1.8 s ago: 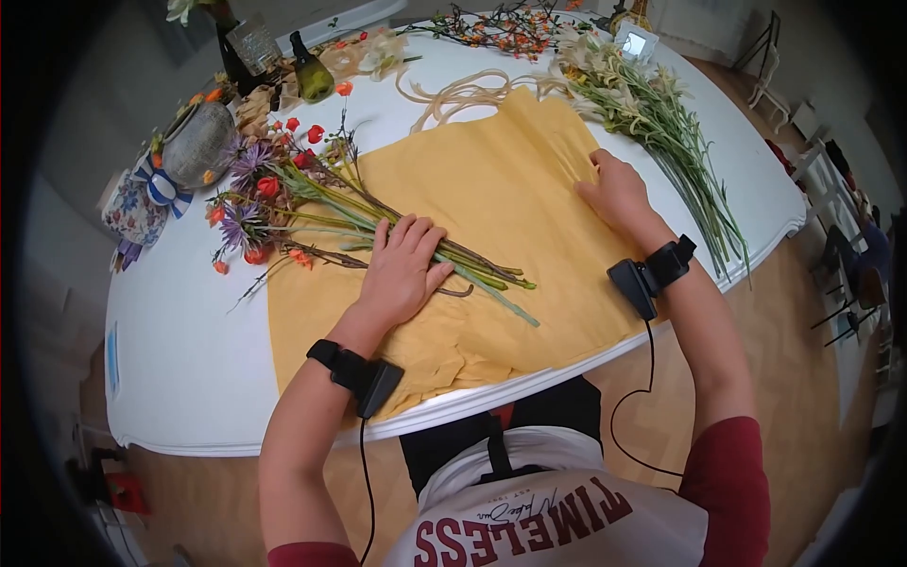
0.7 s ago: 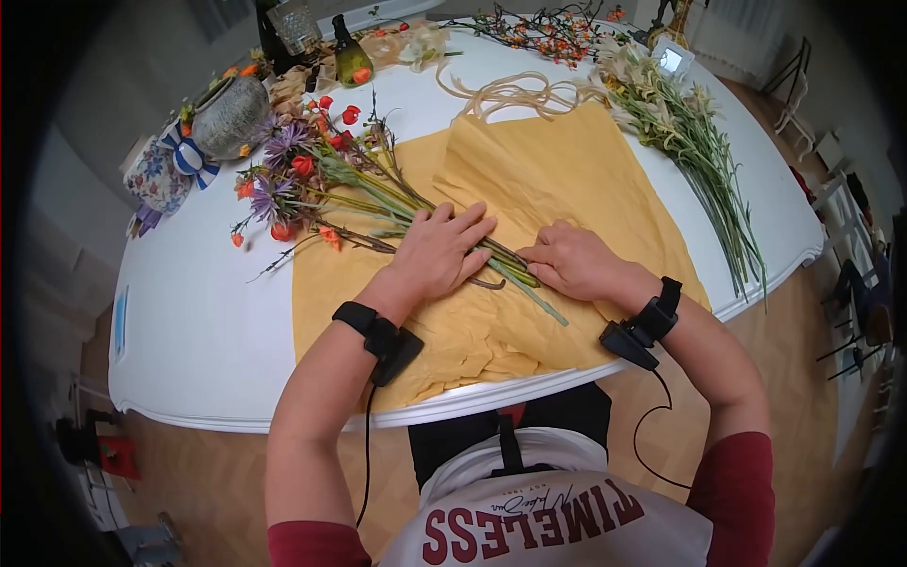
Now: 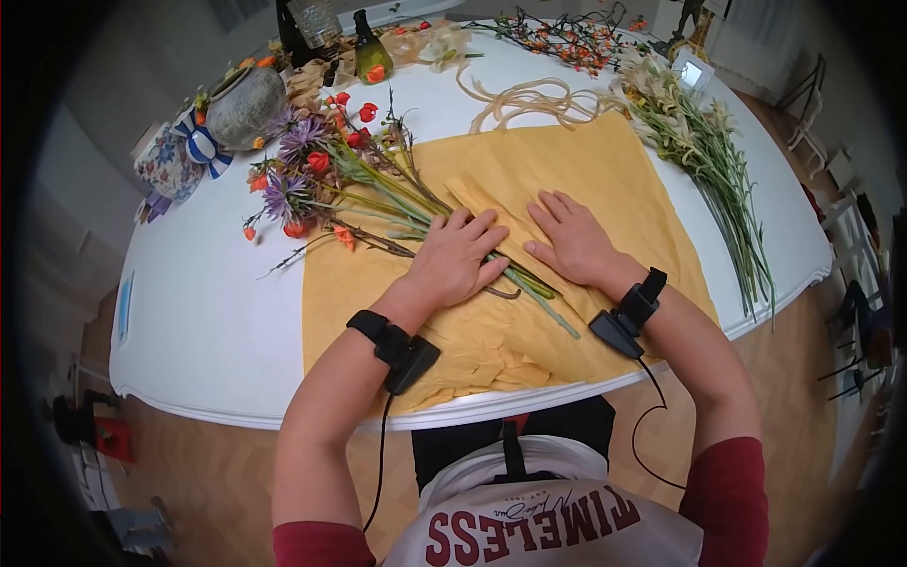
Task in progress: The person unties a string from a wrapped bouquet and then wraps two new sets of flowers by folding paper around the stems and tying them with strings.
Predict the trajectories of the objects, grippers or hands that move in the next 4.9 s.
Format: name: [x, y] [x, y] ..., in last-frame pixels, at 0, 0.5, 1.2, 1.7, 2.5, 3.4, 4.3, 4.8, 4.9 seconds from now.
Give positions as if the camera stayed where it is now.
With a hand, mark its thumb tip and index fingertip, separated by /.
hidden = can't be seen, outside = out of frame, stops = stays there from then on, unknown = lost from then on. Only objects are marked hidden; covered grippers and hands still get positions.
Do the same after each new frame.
yellow wrapping paper sheet: [479, 262] [479, 269] [473, 265] [449, 272] [439, 281] [456, 266] [460, 261] [470, 264] [469, 266]
left hand: [500, 261]/[504, 226] [500, 261]/[493, 221] [496, 271]/[501, 224] [500, 270]/[491, 222] [486, 281]/[479, 231] [483, 281]/[479, 231] [487, 279]/[479, 224] [492, 284]/[488, 232] [493, 284]/[490, 232]
right hand: [530, 247]/[533, 203] [555, 214]/[569, 194] [556, 218]/[570, 197] [541, 207]/[547, 200] [539, 248]/[541, 191] [566, 179]/[574, 183] [570, 178]/[578, 177] [545, 215]/[535, 190] [531, 223]/[529, 185]

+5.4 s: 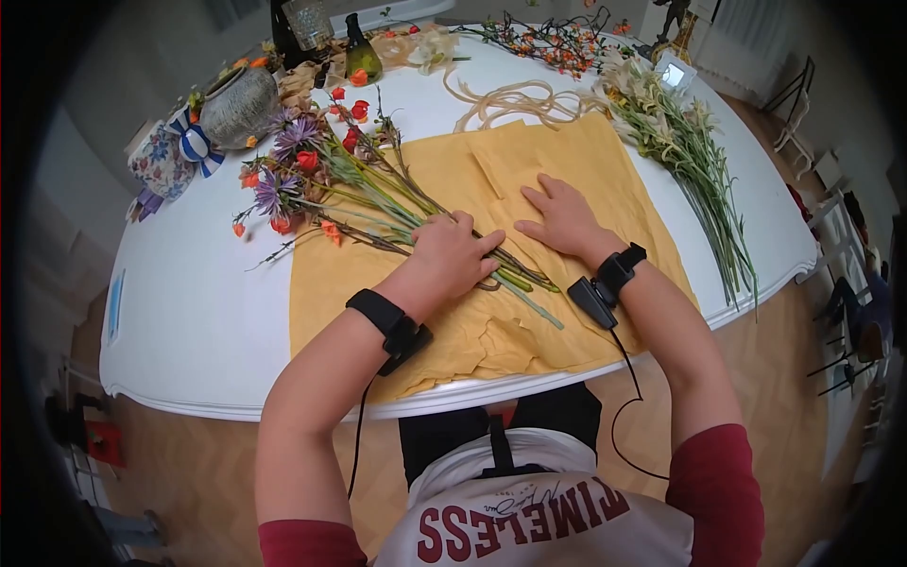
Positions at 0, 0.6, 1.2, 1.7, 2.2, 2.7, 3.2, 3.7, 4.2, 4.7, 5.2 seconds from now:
yellow wrapping paper sheet: [453, 258] [427, 253] [392, 278] [399, 285] [410, 283] [417, 282] [404, 291] [399, 300] [386, 300] [425, 259] [439, 257]
bouquet of red and purple flowers: [336, 167] [326, 167] [315, 171] [319, 165] stops
left hand: [491, 263]/[497, 232] [474, 265]/[472, 241] [418, 316]/[415, 279] [343, 256]/[342, 262] [345, 255]/[343, 252] [346, 255]/[342, 252] [269, 304]/[272, 309] [278, 351]/[275, 357] [241, 292]/[259, 300] [356, 154]/[376, 157] [408, 167]/[424, 169]
right hand: [520, 227]/[530, 185] [483, 286]/[472, 265] [459, 319]/[439, 296] [465, 344]/[446, 316] [515, 372]/[497, 364] [499, 329]/[477, 314] [462, 322]/[431, 296] unknown

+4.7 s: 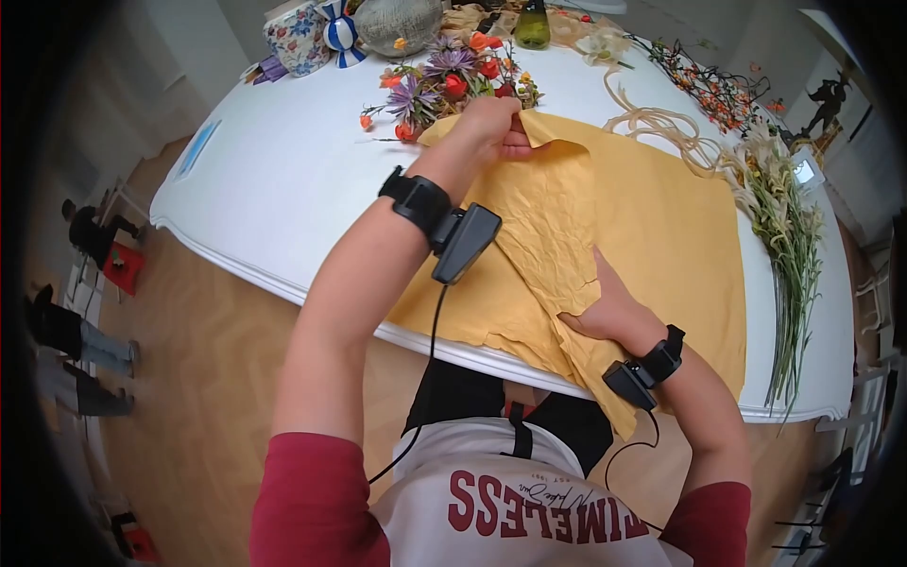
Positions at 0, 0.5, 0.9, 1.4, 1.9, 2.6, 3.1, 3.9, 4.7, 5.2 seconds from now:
left hand: [518, 102]/[534, 113] [555, 137]/[569, 146] [591, 205]/[585, 199] [595, 211]/[589, 200] [534, 133]/[528, 115] [470, 107]/[451, 116] [579, 193]/[570, 185] [559, 237]/[570, 222] [559, 290]/[571, 277] [572, 281]/[572, 271]
right hand: [550, 300]/[536, 253] [558, 294]/[539, 256] [555, 294]/[536, 256] [630, 267]/[628, 261] [561, 304]/[558, 260] [561, 303]/[558, 258] [562, 305]/[561, 257] [576, 288]/[575, 242] [586, 278]/[594, 256] [584, 315]/[607, 297]

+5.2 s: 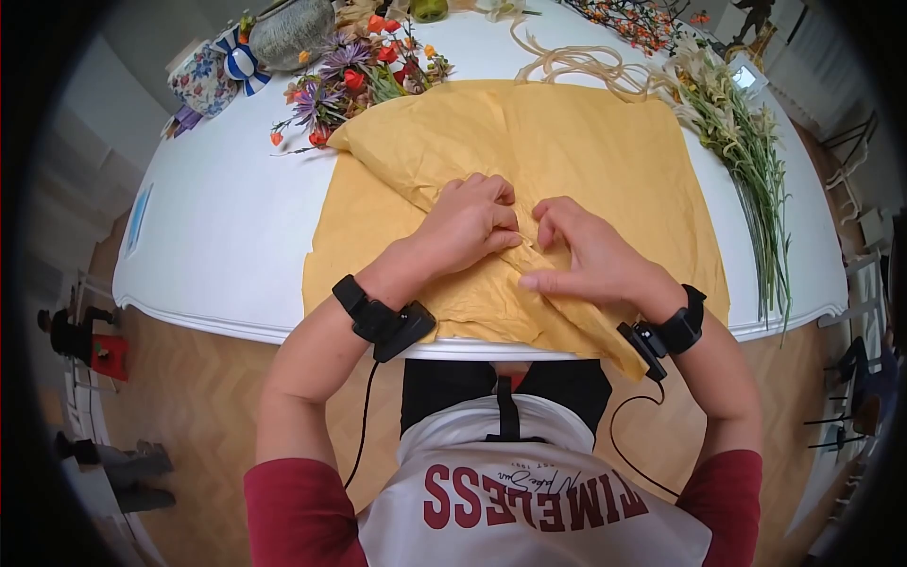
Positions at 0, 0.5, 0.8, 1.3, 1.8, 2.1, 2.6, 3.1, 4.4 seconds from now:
left hand: [512, 244]/[508, 233] [510, 242]/[509, 233] [515, 263]/[514, 242] [492, 282]/[514, 255] [504, 283]/[518, 272] [504, 282]/[523, 267] [500, 268]/[513, 263] [521, 245]/[527, 241] [517, 265]/[522, 254]
right hand: [527, 277]/[552, 251] [536, 265]/[543, 253] [546, 258]/[557, 254] [535, 269]/[551, 254] [537, 266]/[550, 256] stops

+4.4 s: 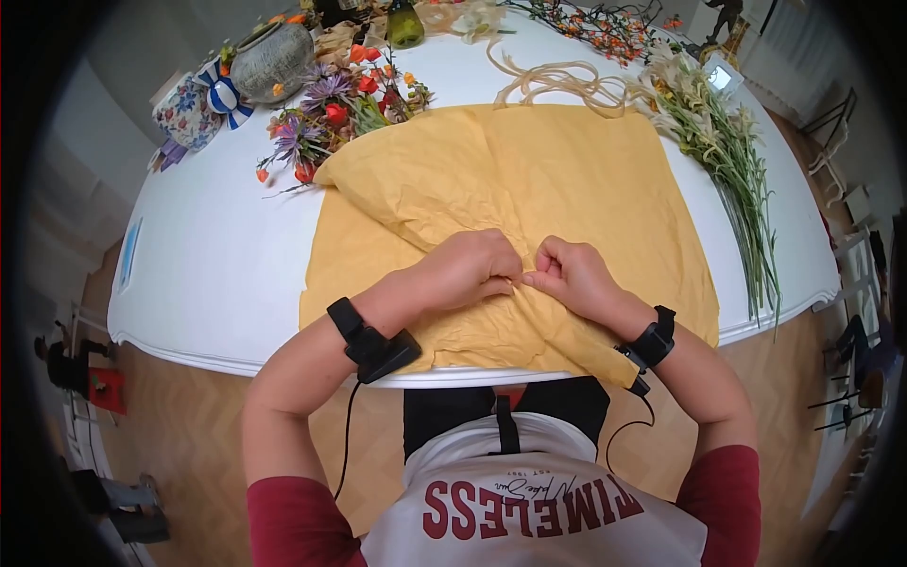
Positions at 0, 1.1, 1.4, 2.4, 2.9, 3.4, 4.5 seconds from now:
yellow wrapping paper sheet: [472, 231] [470, 226] [478, 228] [432, 234] [413, 224] [411, 217] [418, 247]
bouquet of red and purple flowers: [349, 122] [341, 118] [345, 117] [318, 115] [321, 99] [315, 92] [322, 126]
beige ribbon string: [550, 81] [550, 81] [550, 81] [550, 81] [550, 81] [514, 72] [541, 207]
left hand: [507, 292]/[511, 281] [525, 271]/[524, 254] [513, 259]/[509, 229] [467, 256]/[502, 258] [449, 260]/[472, 264] [456, 261]/[472, 262] [436, 252]/[456, 260]
right hand: [526, 285]/[547, 269] [539, 285]/[552, 259] [540, 285]/[555, 267] [487, 296]/[481, 292] [521, 114]/[517, 110] [502, 45]/[507, 39] [485, 291]/[481, 294]

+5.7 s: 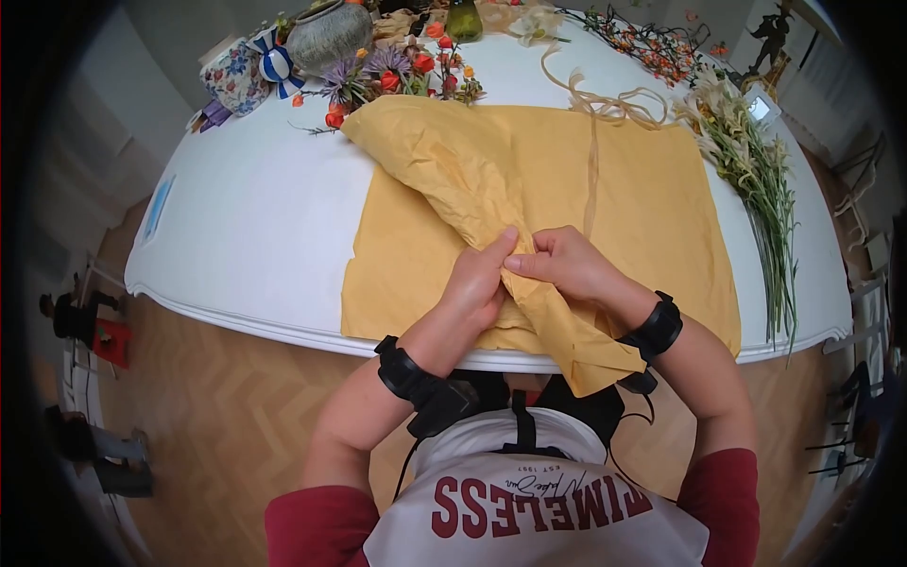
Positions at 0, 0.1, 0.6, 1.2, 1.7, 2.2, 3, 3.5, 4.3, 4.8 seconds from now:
beige ribbon string: [592, 191] [592, 188] [541, 189] [544, 189] [545, 183] [543, 221] [569, 185] [617, 216] [611, 218] [601, 215]
left hand: [505, 226]/[519, 230] [503, 223]/[518, 230] [486, 295]/[488, 287] [530, 242]/[522, 239] [532, 243]/[523, 241] [529, 228]/[518, 227] [525, 217]/[519, 223] [520, 215]/[514, 222] [553, 236]/[544, 235] [588, 188]/[585, 181]
right hand: [507, 264]/[537, 272] [513, 250]/[532, 263] [518, 262]/[528, 269] [516, 271]/[539, 265] [536, 211]/[557, 221] [541, 228]/[536, 238] [552, 202]/[559, 216] [537, 253]/[550, 252] [537, 289]/[553, 278] [541, 300]/[539, 279]

